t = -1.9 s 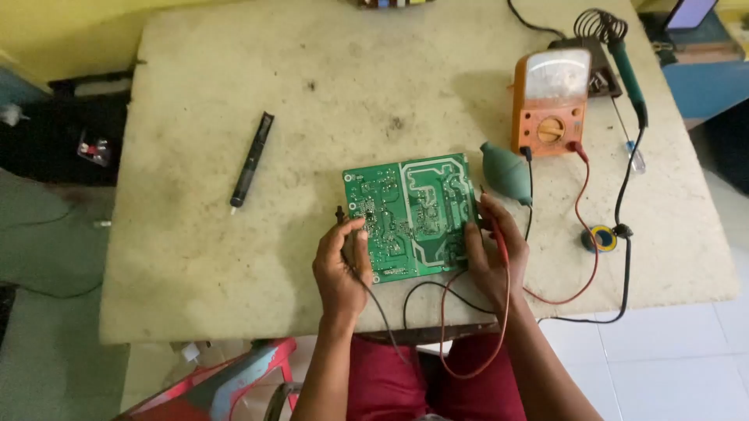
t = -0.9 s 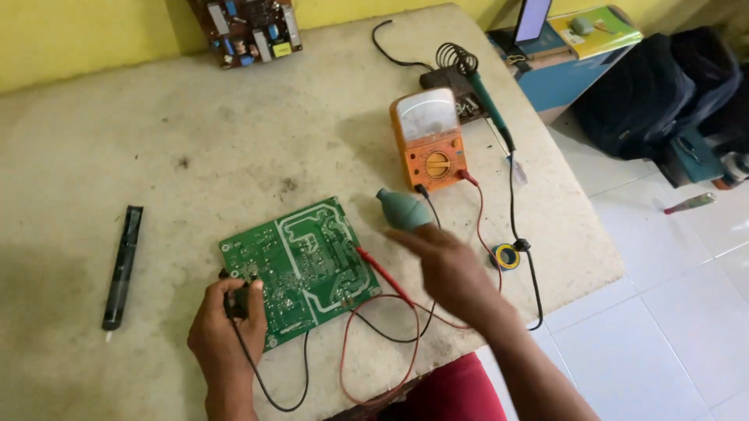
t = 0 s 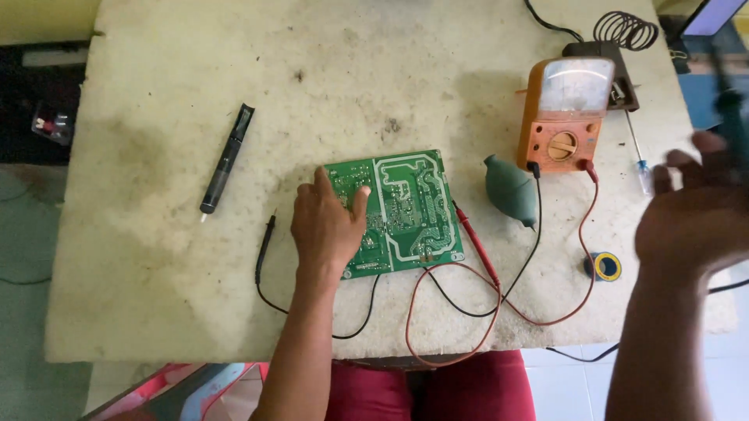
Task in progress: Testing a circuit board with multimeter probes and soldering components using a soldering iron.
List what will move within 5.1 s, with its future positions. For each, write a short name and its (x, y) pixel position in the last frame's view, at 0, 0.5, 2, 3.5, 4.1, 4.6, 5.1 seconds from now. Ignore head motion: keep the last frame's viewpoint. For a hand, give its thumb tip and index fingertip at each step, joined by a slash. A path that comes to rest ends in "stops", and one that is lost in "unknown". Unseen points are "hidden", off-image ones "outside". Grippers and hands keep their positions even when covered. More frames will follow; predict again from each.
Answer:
green circuit board: (390, 214) (395, 179) (376, 171) stops
teal soldering iron: (731, 117) (518, 204) (478, 207) (480, 206) (484, 210) stops
left hand: (364, 188)/(317, 169) (366, 152)/(335, 129) (352, 148)/(321, 128) (354, 147)/(324, 128) stops
right hand: outside/(728, 136) (547, 229)/(529, 192) (492, 206)/(484, 192) (490, 204)/(484, 190) (498, 209)/(492, 198) stops

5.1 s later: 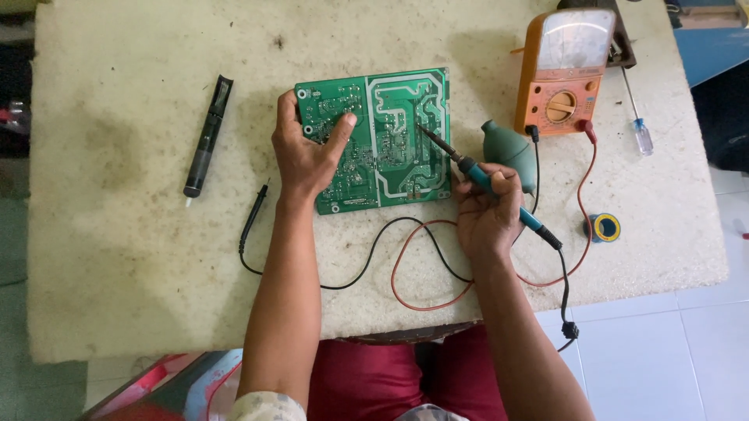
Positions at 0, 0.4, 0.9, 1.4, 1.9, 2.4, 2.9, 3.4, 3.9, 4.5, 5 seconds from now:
right hand: (496, 178)/(487, 168) (496, 177)/(486, 169) (510, 186)/(502, 167) (495, 189)/(493, 174) (488, 184)/(488, 179) (485, 185)/(483, 177) (488, 187)/(486, 171) stops

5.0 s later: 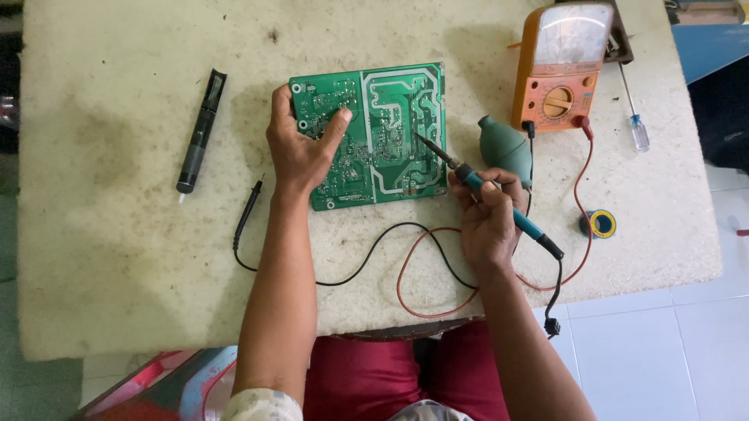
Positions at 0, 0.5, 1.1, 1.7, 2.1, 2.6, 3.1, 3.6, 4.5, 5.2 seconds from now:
teal soldering iron: (482, 187) (482, 188) (486, 196) (485, 193) (485, 193) (486, 196) (485, 195) (492, 202) stops
right hand: (486, 188)/(483, 174) (486, 188)/(482, 174) (490, 194)/(488, 183) (488, 192)/(484, 181) (489, 192)/(486, 181) (490, 194)/(486, 184) (488, 195)/(484, 185) (495, 199)/(492, 187) (491, 197)/(485, 189) (491, 198)/(486, 189)

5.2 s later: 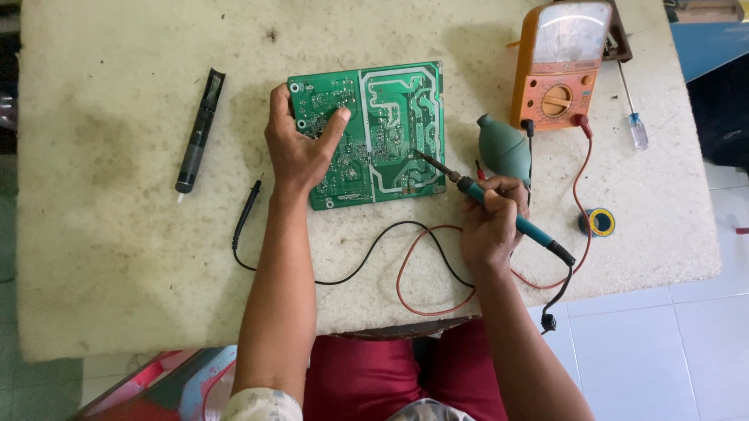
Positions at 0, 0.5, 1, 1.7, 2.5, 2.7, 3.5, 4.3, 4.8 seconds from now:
green circuit board: (369, 134) (369, 135) (371, 146) (310, 154) (370, 150) stops
teal soldering iron: (487, 200) (491, 223) (486, 219) (434, 216) (479, 217) (485, 215) (488, 212) (511, 223) (519, 252)
blue and yellow solder spool: (597, 222) (597, 222) (597, 222) (597, 222) hidden hidden hidden (460, 262) (466, 274)
left hand: (342, 111)/(308, 91) (340, 110)/(308, 92) (337, 114)/(307, 98) (287, 128)/(226, 117) (583, 224)/(589, 207) (576, 231)/(591, 212) (628, 235)/(639, 216) (458, 252)/(460, 224) (465, 269)/(465, 238)
right hand: (489, 197)/(485, 188) (475, 218)/(480, 202) (470, 210)/(470, 201) (417, 204)/(415, 194) (471, 206)/(474, 202) (473, 205)/(476, 199) (480, 201)/(479, 193) (494, 225)/(496, 205) (467, 268)/(503, 239)

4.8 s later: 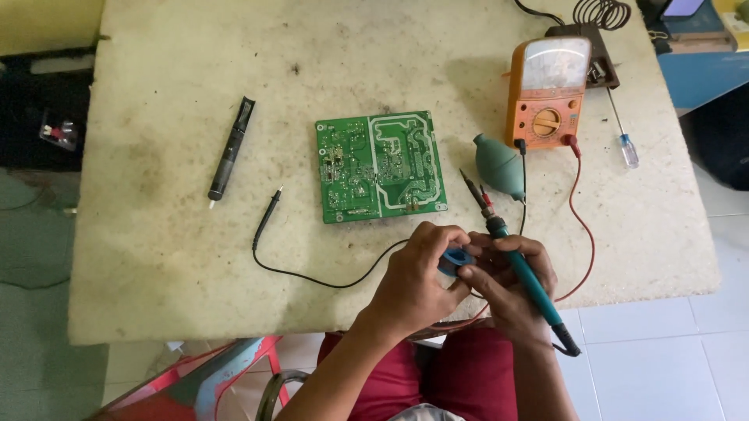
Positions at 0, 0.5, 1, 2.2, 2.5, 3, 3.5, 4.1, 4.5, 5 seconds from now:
teal soldering iron: (515, 257) (518, 274) (518, 287) (525, 290) (524, 292) (528, 293) (516, 301) (509, 289) (506, 261) (488, 222)
blue and yellow solder spool: (455, 261) (450, 279) (461, 286) (471, 294) (466, 286) (465, 301) (455, 317) (435, 295) (412, 234) (413, 181)
left hand: (464, 270)/(463, 241) (465, 293)/(462, 257) (463, 293)/(467, 261) (457, 275)/(459, 282) (450, 267)/(452, 272) (457, 276)/(461, 285) (460, 297)/(465, 305) (453, 277)/(454, 292) (420, 259)/(434, 240) (437, 199)/(435, 203)
right hand: (467, 272)/(501, 246) (474, 292)/(504, 272) (480, 295)/(497, 287) (471, 327)/(504, 287) (465, 321)/(499, 284) (485, 310)/(504, 288) (473, 308)/(486, 295) (469, 298)/(485, 286) (471, 248)/(477, 241) (456, 215)/(466, 211)

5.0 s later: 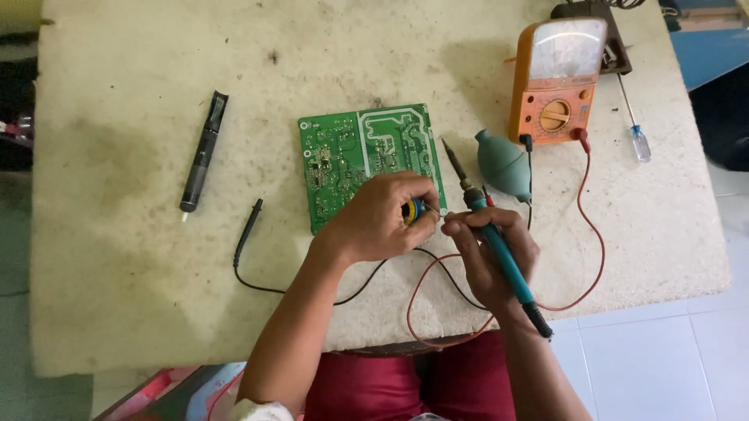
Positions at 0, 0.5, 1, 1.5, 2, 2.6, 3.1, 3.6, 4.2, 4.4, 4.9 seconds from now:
teal soldering iron: (494, 236) (489, 217) (502, 204) (491, 199) (489, 200) (487, 201) (487, 201) (488, 200) (484, 200) stops
blue and yellow solder spool: (413, 210) (376, 196) (350, 159) (367, 159) (371, 159) (373, 159) (373, 161) (373, 161) (362, 160) stops
left hand: (437, 211)/(434, 216) (395, 207)/(403, 193) (372, 145)/(365, 146) (384, 144)/(379, 148) (390, 147)/(385, 150) (392, 147)/(387, 151) (392, 148)/(386, 151) (392, 148)/(386, 152) (381, 145)/(376, 151) stops
right hand: (457, 228)/(469, 223) (455, 206)/(465, 199) (506, 208)/(490, 184) (498, 195)/(487, 183) (493, 192)/(481, 182) (492, 193)/(479, 182) (491, 193)/(479, 183) (493, 193)/(479, 184) (490, 193)/(477, 182) stops

